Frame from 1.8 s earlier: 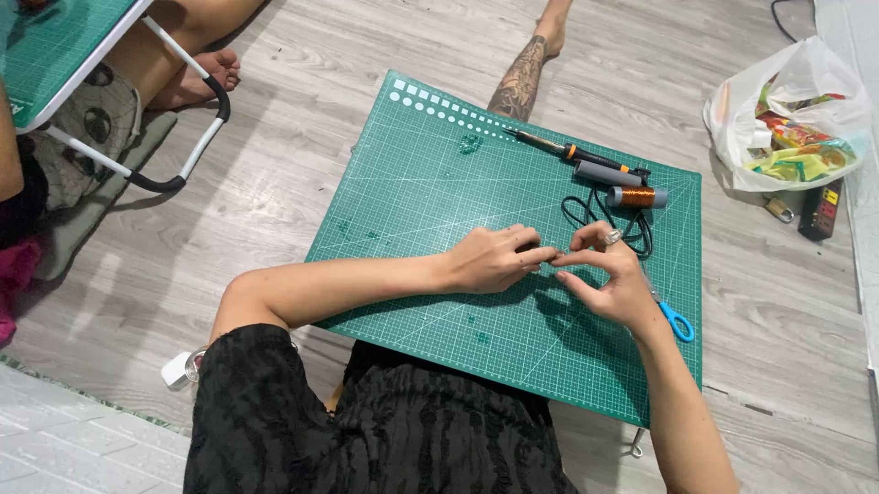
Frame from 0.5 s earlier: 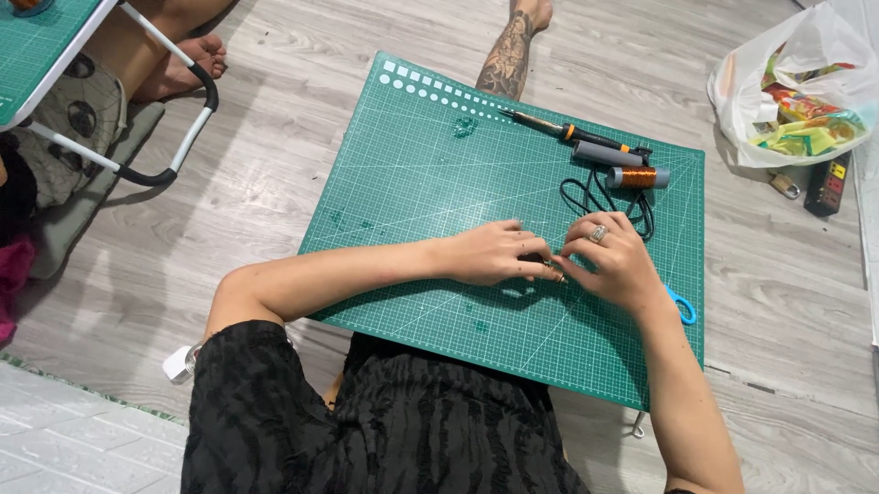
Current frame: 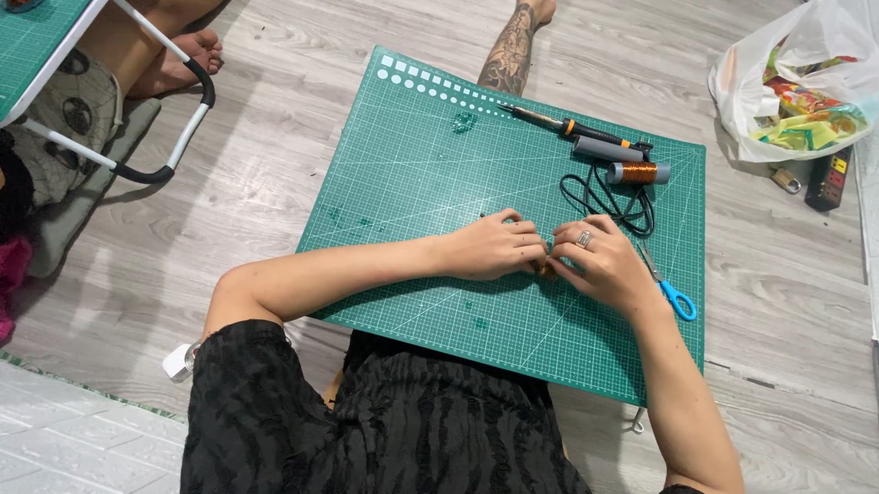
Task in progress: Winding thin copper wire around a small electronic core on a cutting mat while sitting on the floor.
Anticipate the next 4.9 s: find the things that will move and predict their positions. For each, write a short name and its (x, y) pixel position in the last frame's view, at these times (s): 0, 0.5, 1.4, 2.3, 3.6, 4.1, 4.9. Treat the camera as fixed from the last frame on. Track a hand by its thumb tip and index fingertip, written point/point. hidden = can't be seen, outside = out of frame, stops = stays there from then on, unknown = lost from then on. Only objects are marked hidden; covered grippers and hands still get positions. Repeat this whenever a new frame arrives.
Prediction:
small copper-wound core with metal shaft: (536, 263) (534, 262) (531, 251) stops
left hand: (537, 269)/(539, 255) (540, 270)/(543, 251) (536, 248)/(540, 239) (539, 239)/(542, 230) (532, 251)/(535, 236) (535, 245)/(536, 237) (527, 246)/(533, 238)

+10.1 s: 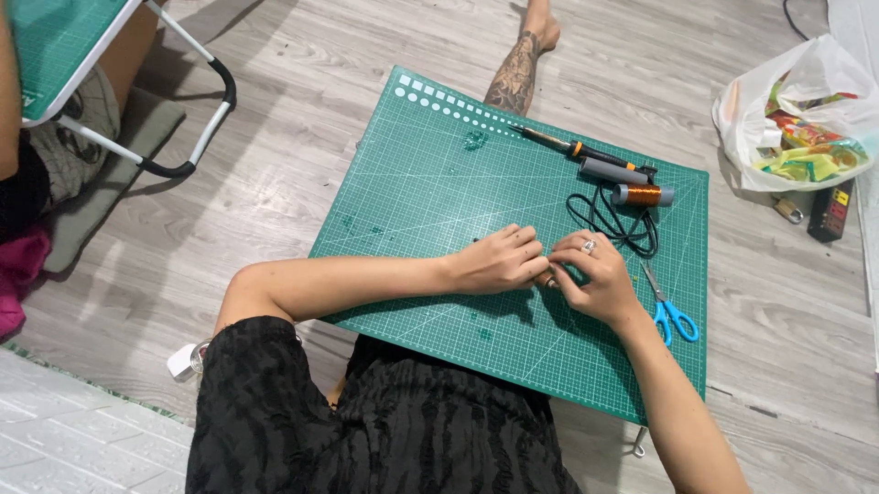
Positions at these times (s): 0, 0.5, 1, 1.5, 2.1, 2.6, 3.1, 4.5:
small copper-wound core with metal shaft: (536, 274) (529, 281) (504, 304) (504, 302) (503, 301) (503, 299) (503, 298) (501, 340)
left hand: (543, 271)/(533, 261) (535, 288)/(533, 274) (505, 358)/(513, 328) (514, 345)/(511, 321) (511, 336)/(509, 321) (520, 328)/(510, 315) (522, 323)/(511, 312) (518, 379)/(505, 358)
right hand: (549, 261)/(548, 259) (543, 269)/(545, 269) (515, 277)/(518, 270) (532, 264)/(546, 232) (596, 236)/(592, 240) (602, 234)/(604, 237) (610, 235)/(603, 239) (558, 242)/(585, 212)

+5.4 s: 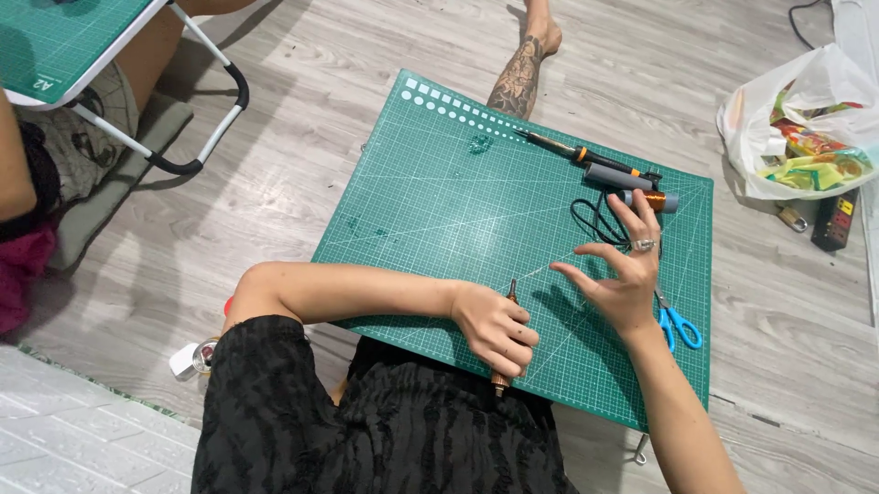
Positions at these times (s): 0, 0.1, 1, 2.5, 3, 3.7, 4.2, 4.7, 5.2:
small copper-wound core with metal shaft: (505, 339) (506, 339) (509, 339) (511, 345) (511, 347) (512, 346) (509, 348) (506, 343) (481, 281)
left hand: (521, 377)/(510, 358) (521, 375)/(511, 357) (520, 380)/(512, 358) (511, 389)/(514, 366) (509, 390)/(511, 368) (509, 390)/(508, 369) (507, 395)/(506, 371) (514, 380)/(507, 361) (492, 304)/(483, 278)
right hand: (551, 262)/(581, 254) (553, 260)/(582, 256) (581, 243)/(604, 269) (527, 305)/(521, 298) (526, 299)/(524, 291) (522, 298)/(521, 298) (545, 267)/(543, 265) (668, 227)/(667, 228) (763, 233)/(764, 236)

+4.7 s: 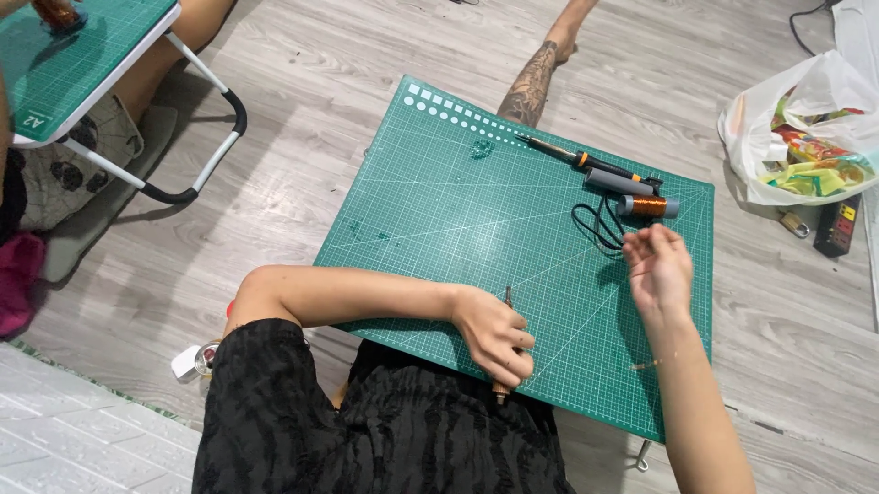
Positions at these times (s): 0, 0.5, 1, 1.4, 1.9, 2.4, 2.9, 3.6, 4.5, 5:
small copper-wound core with metal shaft: (504, 344) (479, 284) (379, 171) (346, 132) (288, 116) (490, 199) (534, 246) (535, 283) (532, 246) (537, 255)
left hand: (512, 381)/(506, 362) (490, 306)/(481, 281) (397, 178)/(377, 181) (359, 148)/(357, 157) (312, 102)/(303, 116) (500, 214)/(495, 225) (547, 258)/(534, 267) (519, 287)/(543, 274) (535, 255)/(531, 240) (539, 265)/(539, 246)
right hand: (663, 228)/(663, 230) (757, 233)/(759, 236) (776, 221)/(783, 228) (751, 229)/(799, 219) (736, 223)/(750, 202) (687, 253)/(694, 224) (555, 262)/(551, 258) stops

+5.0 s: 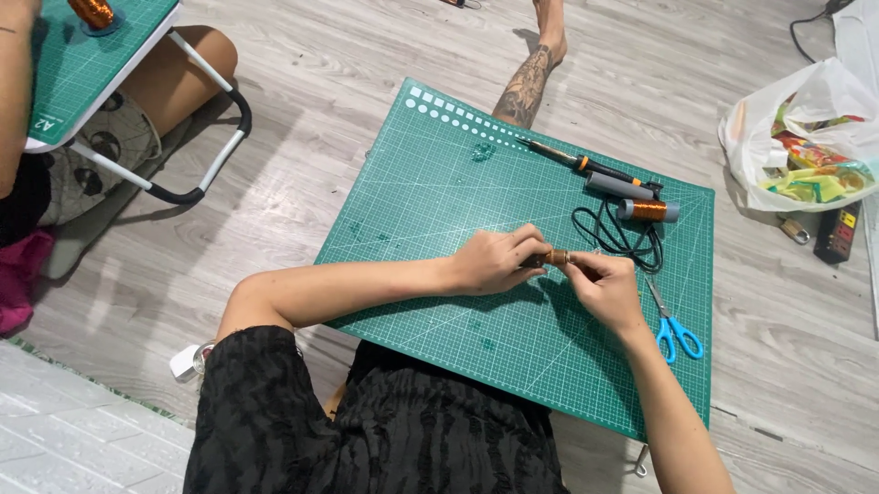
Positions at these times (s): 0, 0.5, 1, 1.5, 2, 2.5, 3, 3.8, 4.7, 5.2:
small copper-wound core with metal shaft: (541, 258) (541, 270) (545, 258) (543, 261) (547, 280) (541, 247) (549, 282) (546, 282) (544, 267) (556, 277)
left hand: (542, 268)/(543, 250) (542, 279)/(546, 260) (548, 268)/(553, 249) (549, 273)/(554, 249) (553, 295)/(558, 274) (547, 261)/(548, 239) (550, 296)/(560, 278) (548, 295)/(555, 274) (552, 279)/(560, 258) (551, 287)/(559, 271)
right hand: (563, 267)/(556, 262) (567, 259)/(569, 263) (567, 269)/(560, 267) (561, 272)/(562, 272) (568, 263)/(563, 260) (560, 269)/(558, 271) (592, 251)/(591, 249) (579, 255)/(576, 255) (572, 269)/(570, 270) (570, 271)/(564, 265)

